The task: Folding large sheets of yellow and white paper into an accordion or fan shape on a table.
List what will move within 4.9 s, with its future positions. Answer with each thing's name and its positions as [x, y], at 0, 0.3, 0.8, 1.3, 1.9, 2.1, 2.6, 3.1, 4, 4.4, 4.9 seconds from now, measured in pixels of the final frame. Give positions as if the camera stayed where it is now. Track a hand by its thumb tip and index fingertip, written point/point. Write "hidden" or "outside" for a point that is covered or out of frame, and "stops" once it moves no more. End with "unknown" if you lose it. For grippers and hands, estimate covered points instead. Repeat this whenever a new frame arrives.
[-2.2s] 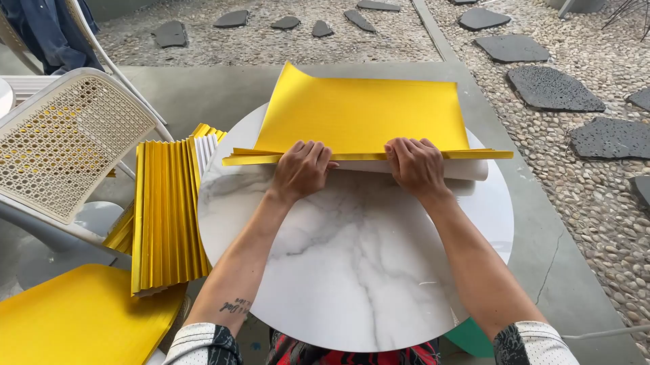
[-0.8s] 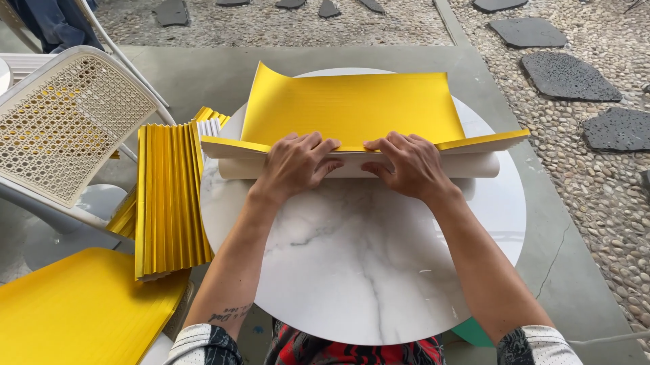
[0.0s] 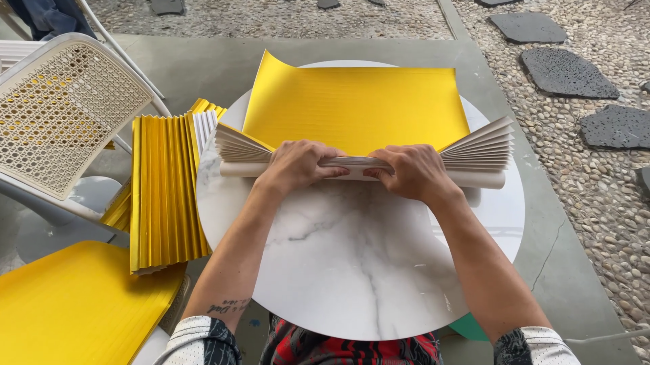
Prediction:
left hand: [345, 170]/[346, 160] [343, 168]/[343, 167] [345, 163]/[350, 156] [344, 175]/[354, 168] [350, 162]/[349, 163] [354, 144]/[350, 137] [336, 138]/[316, 126] [275, 129]/[260, 118] [353, 151]/[356, 135] stops
right hand: [372, 171]/[371, 160] [371, 169]/[369, 167] [374, 160]/[366, 153] [369, 174]/[363, 161] [361, 139]/[369, 139] [362, 141]/[368, 141] [359, 144]/[366, 138] [357, 144]/[366, 138] [381, 140]/[389, 133] [409, 129]/[418, 126] [435, 133]/[444, 123]

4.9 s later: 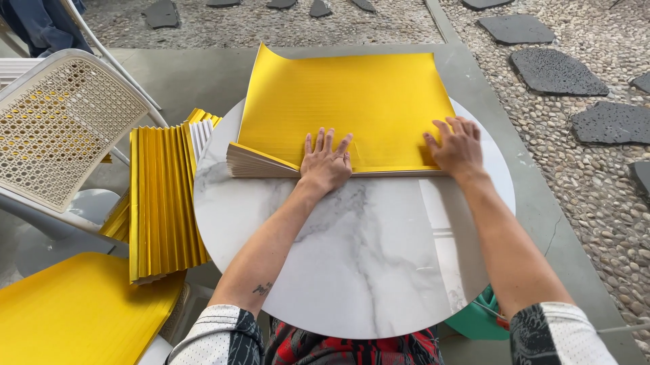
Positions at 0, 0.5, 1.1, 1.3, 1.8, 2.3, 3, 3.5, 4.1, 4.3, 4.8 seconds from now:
large partly pleated yellow and white paper sheet: [350, 121] [350, 120] [347, 121] [347, 121] [353, 120] [352, 120] [353, 119] [353, 120] [355, 117] [365, 119] [369, 122]
left hand: [345, 155]/[352, 139] [347, 154]/[347, 137] [346, 153]/[347, 140] [345, 154]/[347, 140] [347, 153]/[345, 141] [272, 144]/[264, 133] [296, 147]/[284, 131] [339, 176]/[336, 171] [334, 169]/[339, 156] [339, 161]/[344, 148] [345, 162]/[349, 150]
right hand: [426, 133]/[435, 123] [353, 142]/[359, 130] [397, 139]/[404, 127] [417, 138]/[425, 126] [346, 148]/[346, 133] [345, 148]/[349, 134] [397, 144]/[401, 129] [358, 171]/[362, 163] [357, 158]/[355, 150] [354, 168]/[356, 143] [355, 159]/[354, 149]

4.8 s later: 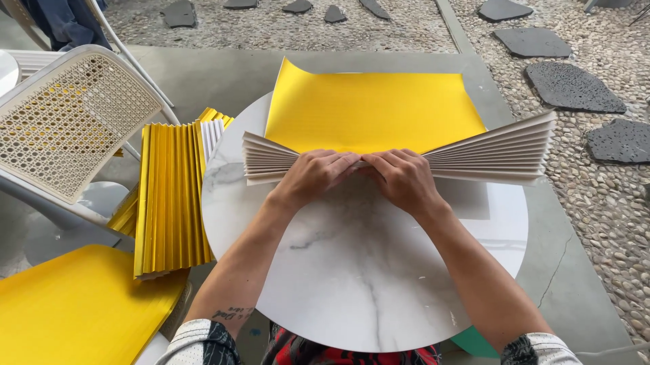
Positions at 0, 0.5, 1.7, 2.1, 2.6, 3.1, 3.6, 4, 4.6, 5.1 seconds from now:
large partly pleated yellow and white paper sheet: [380, 133] [384, 133] [416, 137] [416, 134] [429, 136] [435, 135] [435, 136] [431, 134] [407, 134] [394, 136]
left hand: [354, 172]/[358, 160] [361, 168]/[362, 158] [358, 164]/[353, 155] [355, 164]/[352, 157] [356, 162]/[350, 152] [347, 157]/[346, 145] [334, 152]/[341, 141] [331, 152]/[338, 134] [351, 164]/[358, 150] [353, 168]/[356, 159]
right hand: [364, 169]/[364, 159] [374, 163]/[371, 159] [377, 165]/[373, 157] [373, 165]/[369, 157] [374, 163]/[370, 156] [377, 159]/[374, 152] [378, 158]/[376, 153] [382, 156]/[378, 151] [356, 169]/[353, 160] [372, 167]/[368, 159]

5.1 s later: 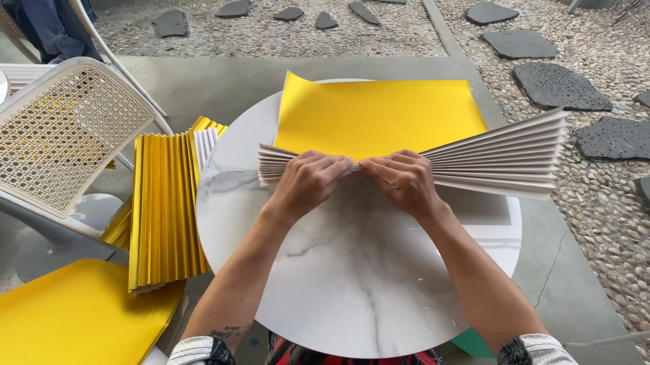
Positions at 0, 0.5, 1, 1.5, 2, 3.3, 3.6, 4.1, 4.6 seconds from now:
large partly pleated yellow and white paper sheet: [386, 139] [376, 139] [356, 138] [342, 142] [328, 141] [299, 140] [295, 138] [288, 139] [281, 138]
right hand: [365, 171]/[362, 163] [363, 171]/[360, 168] [355, 175]/[352, 167] [354, 178]/[354, 170] [358, 175]/[356, 169] [360, 176]/[360, 169] [370, 171]/[372, 163] [369, 166]/[372, 161] [372, 168]/[381, 156]

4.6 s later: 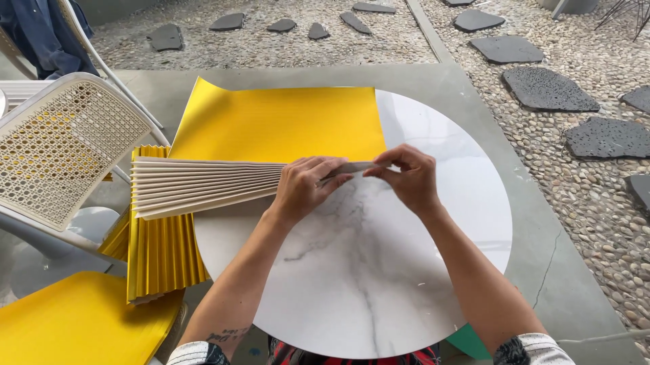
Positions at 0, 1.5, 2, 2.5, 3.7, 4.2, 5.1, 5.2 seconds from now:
large partly pleated yellow and white paper sheet: [276, 145] [294, 130] [358, 73] [357, 83] [350, 144] [347, 136] [348, 150] [348, 150]
left hand: [348, 172]/[348, 162] [303, 154]/[305, 143] [372, 111]/[365, 78] [335, 136]/[338, 124] [308, 177]/[308, 170] [302, 159]/[308, 156] [320, 181]/[308, 171] [319, 181]/[309, 173]
right hand: [366, 172]/[374, 159] [423, 130]/[465, 104] [369, 51]/[368, 44] [346, 142]/[334, 125] [379, 173]/[380, 171] [397, 160]/[390, 156] [380, 179]/[385, 171] [379, 180]/[384, 170]

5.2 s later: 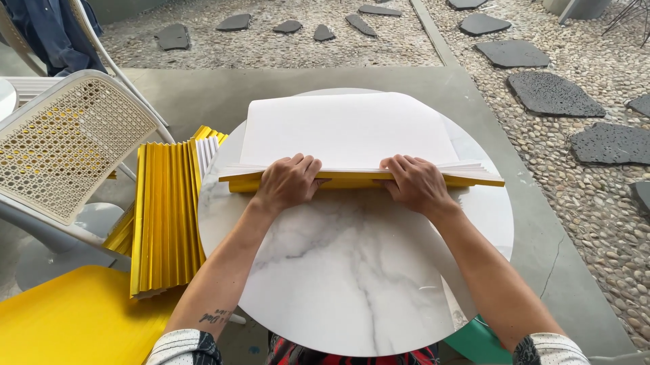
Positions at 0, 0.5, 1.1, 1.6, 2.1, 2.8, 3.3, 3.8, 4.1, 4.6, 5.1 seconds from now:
large partly pleated yellow and white paper sheet: [351, 149] [350, 149] [357, 155] [361, 161] [349, 152] [340, 150] [343, 153] [343, 153] [340, 151] [337, 152] [332, 154]
left hand: [322, 180]/[313, 172] [324, 179]/[317, 172] [330, 193]/[315, 178] [328, 197]/[325, 185] [331, 191]/[324, 185] [335, 194]/[339, 181] [337, 199]/[343, 196] [334, 197]/[343, 198] [332, 198]/[344, 198] [331, 198]/[343, 197] [348, 201]/[346, 197]
right hand: [382, 180]/[387, 169] [376, 179]/[383, 174] [369, 197]/[386, 182] [374, 201]/[382, 197] [373, 189]/[368, 172] [366, 183]/[362, 178] [368, 192]/[361, 191] [352, 176]/[350, 179] [346, 162]/[348, 163] [348, 169]/[362, 180] [362, 166]/[379, 187]

